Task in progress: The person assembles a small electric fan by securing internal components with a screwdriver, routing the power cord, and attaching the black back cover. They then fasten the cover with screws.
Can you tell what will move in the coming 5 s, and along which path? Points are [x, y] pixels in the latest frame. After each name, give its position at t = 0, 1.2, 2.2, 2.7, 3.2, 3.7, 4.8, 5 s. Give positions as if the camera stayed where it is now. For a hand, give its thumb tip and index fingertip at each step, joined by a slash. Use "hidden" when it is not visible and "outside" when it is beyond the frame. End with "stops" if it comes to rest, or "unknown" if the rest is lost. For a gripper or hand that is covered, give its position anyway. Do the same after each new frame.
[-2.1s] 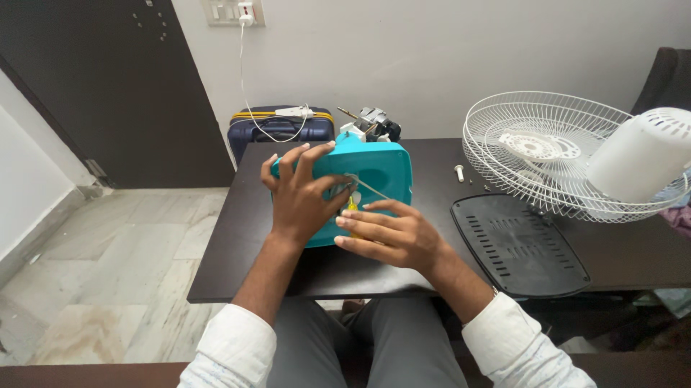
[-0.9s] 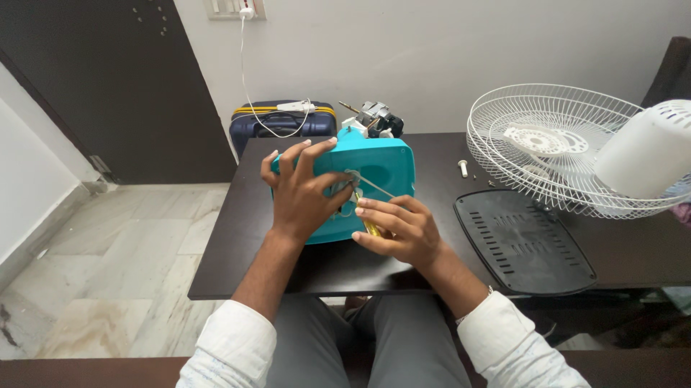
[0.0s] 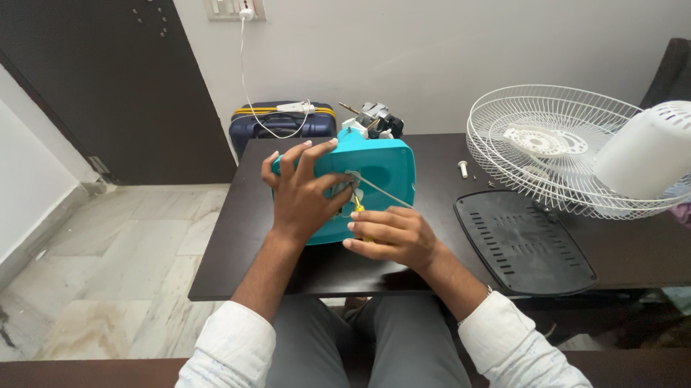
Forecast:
teal fan base with motor: [348, 190] [349, 190] [349, 192] [348, 191] [349, 192] [349, 190] [334, 187] [334, 187]
yellow screwdriver: [360, 209] [368, 208] [369, 211] [361, 205] [364, 206] [465, 172] [445, 219] [445, 219]
left hand: [354, 188]/[343, 187] [355, 187]/[343, 185] [357, 188]/[344, 188] [356, 187]/[344, 188] [357, 189]/[343, 187] [359, 196]/[343, 182] [449, 314]/[445, 269] [482, 323]/[480, 287]
right hand: [357, 235]/[350, 239] [365, 220]/[368, 220] [359, 220]/[349, 215] [355, 226]/[349, 221] [355, 226]/[363, 221] [458, 198]/[456, 190] [450, 131]/[451, 139] [418, 127]/[423, 136]

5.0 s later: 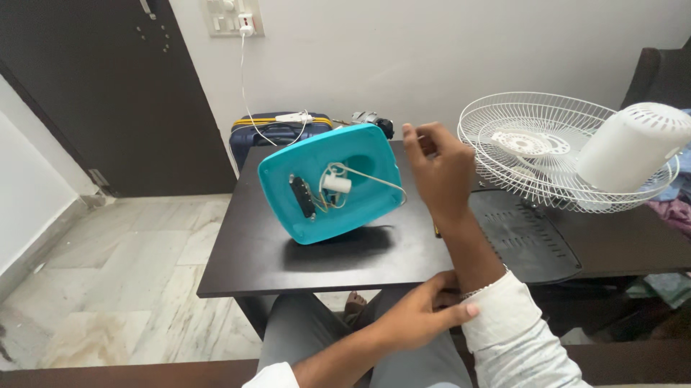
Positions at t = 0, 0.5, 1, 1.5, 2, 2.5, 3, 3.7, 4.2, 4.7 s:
black vented cover: [515, 235] [515, 235] [515, 235] [515, 235] [515, 235] [515, 235] [515, 235] [511, 231] [498, 235] [487, 232]
white power cord: [395, 186] [395, 186] [395, 186] [395, 186] [400, 193] [415, 179] [414, 175] [410, 181] stops
left hand: [471, 310]/[470, 280] [453, 300]/[439, 253] [445, 298]/[450, 273] [395, 244]/[391, 210] [286, 205]/[253, 173] [285, 205]/[273, 171] [345, 199]/[324, 142] [392, 176]/[389, 135] [394, 183]/[394, 146] [392, 188]/[392, 147]
right hand: [407, 128]/[413, 136] [395, 144]/[399, 159] [402, 136]/[399, 157] [406, 173]/[406, 188] [401, 212]/[400, 191] [433, 171]/[429, 168] [422, 185]/[428, 156] [518, 301]/[500, 264] [502, 302]/[482, 279] [487, 296]/[472, 280]

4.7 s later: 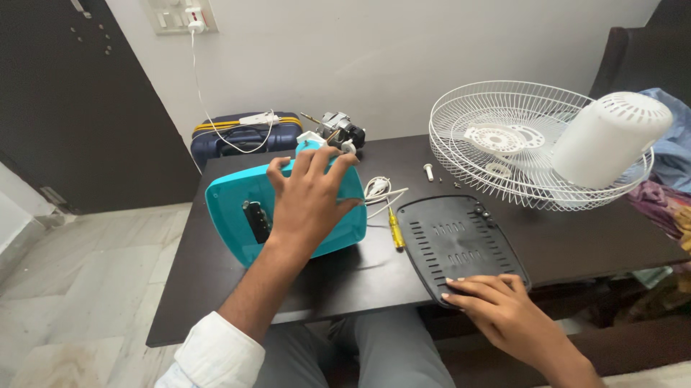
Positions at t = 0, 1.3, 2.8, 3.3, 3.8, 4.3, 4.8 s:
black vented cover: [461, 249] [437, 245] stops
small black rubber foot: [490, 222] [469, 213] hidden hidden [495, 216] stops
small black rubber foot: [485, 214] [485, 214] [461, 210] [481, 216] [499, 232] stops
small black rubber foot: [478, 210] [478, 210] [478, 210] [478, 210] [478, 210] [478, 210] [446, 206]
right hand: [465, 316]/[449, 299] [476, 227]/[477, 214] [462, 213]/[471, 207] [477, 223]/[482, 212] [499, 239]/[504, 226] [506, 220]/[509, 213] [449, 214]/[455, 205]

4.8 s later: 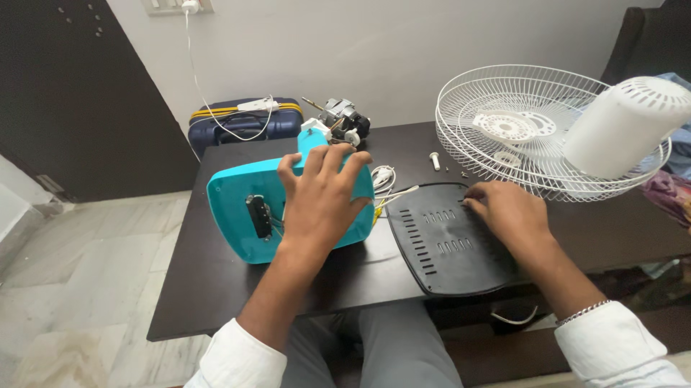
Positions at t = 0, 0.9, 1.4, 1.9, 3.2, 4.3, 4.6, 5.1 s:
teal fan base with motor: [290, 207] [290, 206] [291, 206] [289, 206] [287, 207] [271, 212] stops
black vented cover: [451, 239] [451, 239] [451, 239] [451, 239] [455, 246] [309, 169] [343, 152] [491, 137]
small black rubber foot: [466, 198] [523, 207] hidden hidden [532, 217] stops
small black rubber foot: [471, 193] [471, 193] [469, 193] [495, 185] [541, 226] stops
left hand: [365, 204]/[365, 159] [365, 205]/[367, 159] [364, 205]/[367, 159] [364, 203]/[366, 157] [361, 211]/[362, 150] outside outside/[465, 387] outside/[468, 351]
right hand: [464, 205]/[469, 196] [531, 211]/[534, 191] [474, 191]/[483, 183] [491, 194]/[490, 182] [491, 307]/[469, 285] [392, 170]/[382, 161] [425, 180]/[410, 166] [502, 195]/[475, 175]

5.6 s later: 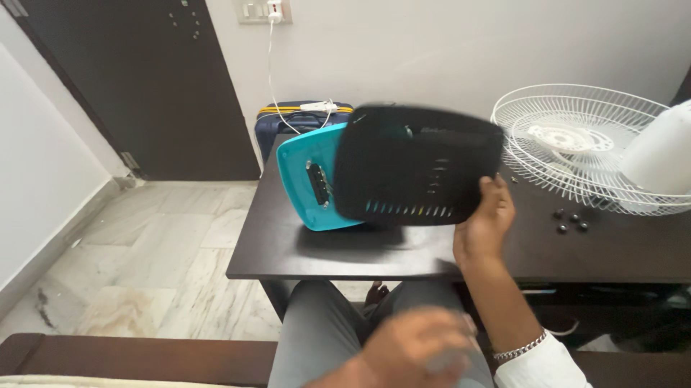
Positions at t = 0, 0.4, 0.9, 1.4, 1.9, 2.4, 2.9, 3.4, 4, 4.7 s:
teal fan base with motor: [341, 175] [341, 175] [341, 175] [341, 175] [346, 168] [343, 168] [346, 175] [360, 180] stops
yellow screwdriver: [419, 208] [419, 208] [419, 208] [419, 208] [419, 208] [419, 208] [425, 211] [472, 214] [479, 198] [479, 198]
black vented cover: [417, 165] [359, 189] [346, 181] [347, 179] [351, 182] [346, 183] [347, 189] [361, 196] stops
left hand: [460, 357]/[472, 341] [299, 213]/[275, 187] [290, 207]/[274, 186] [290, 196]/[278, 177] [296, 193]/[282, 177] [301, 184]/[277, 155] [292, 174]/[295, 163] [303, 184]/[306, 166] [313, 189]/[306, 166] [308, 184]/[292, 154]
right hand: [486, 177]/[482, 162] [430, 178]/[429, 160] [409, 164]/[414, 148] [407, 162]/[411, 149] [413, 170]/[417, 157] [423, 180]/[435, 188] [417, 223]/[423, 208] [468, 213]/[478, 216] [432, 159]/[422, 140] [428, 164]/[426, 139]

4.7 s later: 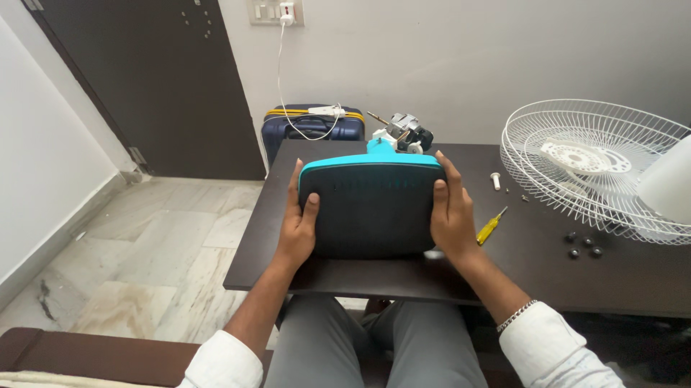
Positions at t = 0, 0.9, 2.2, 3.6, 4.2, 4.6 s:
black vented cover: [373, 210] [368, 209] [373, 206] [370, 207] [361, 202] [365, 203]
white power cord: [434, 254] [434, 254] [434, 254] [451, 224] [449, 196] [451, 201]
left hand: [316, 195]/[300, 163] [305, 184]/[302, 159] [330, 176]/[310, 159] [345, 204]/[300, 162] [336, 200]/[290, 160] [340, 200]/[295, 159]
right hand: [440, 181]/[439, 155] [426, 182]/[440, 151] [420, 185]/[441, 154] [430, 242]/[440, 173] [448, 199]/[450, 189] [439, 202]/[440, 180]

